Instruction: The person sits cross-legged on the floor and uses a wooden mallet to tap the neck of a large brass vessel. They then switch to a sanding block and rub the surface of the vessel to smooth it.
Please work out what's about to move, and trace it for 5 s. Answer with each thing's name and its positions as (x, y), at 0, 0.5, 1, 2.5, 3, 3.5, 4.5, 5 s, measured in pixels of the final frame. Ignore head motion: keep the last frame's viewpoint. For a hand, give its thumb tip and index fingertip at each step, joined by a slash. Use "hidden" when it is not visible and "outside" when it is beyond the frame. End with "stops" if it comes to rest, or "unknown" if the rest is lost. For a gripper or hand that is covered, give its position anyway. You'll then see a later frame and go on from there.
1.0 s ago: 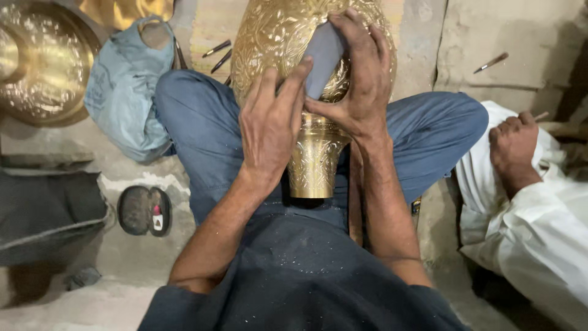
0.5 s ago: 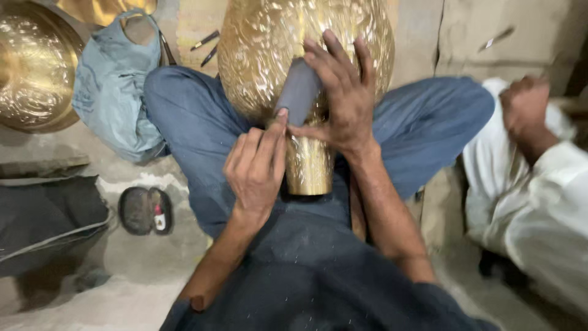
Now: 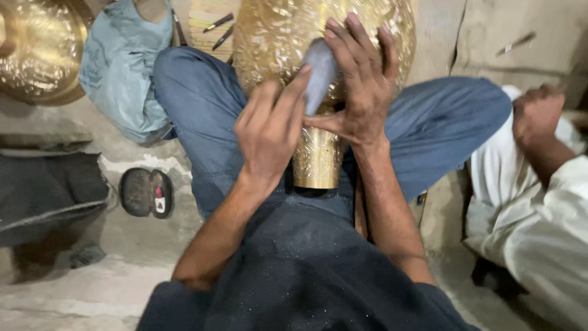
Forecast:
grey rectangular sharpening stone: (318, 75) (318, 70) (320, 67) (327, 32) (329, 28) stops
small metal engraving chisel: hidden hidden hidden hidden hidden (278, 105) (296, 123) (296, 123)
left hand: (300, 103)/(301, 79) (297, 95)/(299, 71) (299, 87)/(301, 61) (305, 55)/(304, 37) (314, 7)/outside (295, 100)/(297, 79) (308, 126)/(308, 107) (307, 123)/(309, 106)
right hand: (288, 118)/(328, 35) (290, 108)/(330, 26) (287, 101)/(333, 19) (297, 73)/outside (296, 66)/outside (326, 81)/(353, 44) (323, 116)/(324, 105) (324, 116)/(326, 106)

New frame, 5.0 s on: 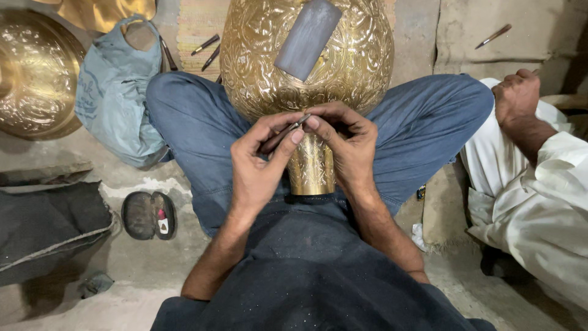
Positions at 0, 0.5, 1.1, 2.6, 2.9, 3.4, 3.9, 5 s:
left hand: (295, 132)/(296, 115) (279, 62)/(281, 45) (273, 75)/(276, 53) (275, 76)/(278, 52) (275, 64)/(277, 41) (267, 80)/(271, 53) (267, 70)/(268, 53) (263, 79)/(270, 56)
right hand: (312, 124)/(313, 113) (279, 79)/outside (282, 83)/(326, 0) (284, 86)/outside (287, 81)/outside stops

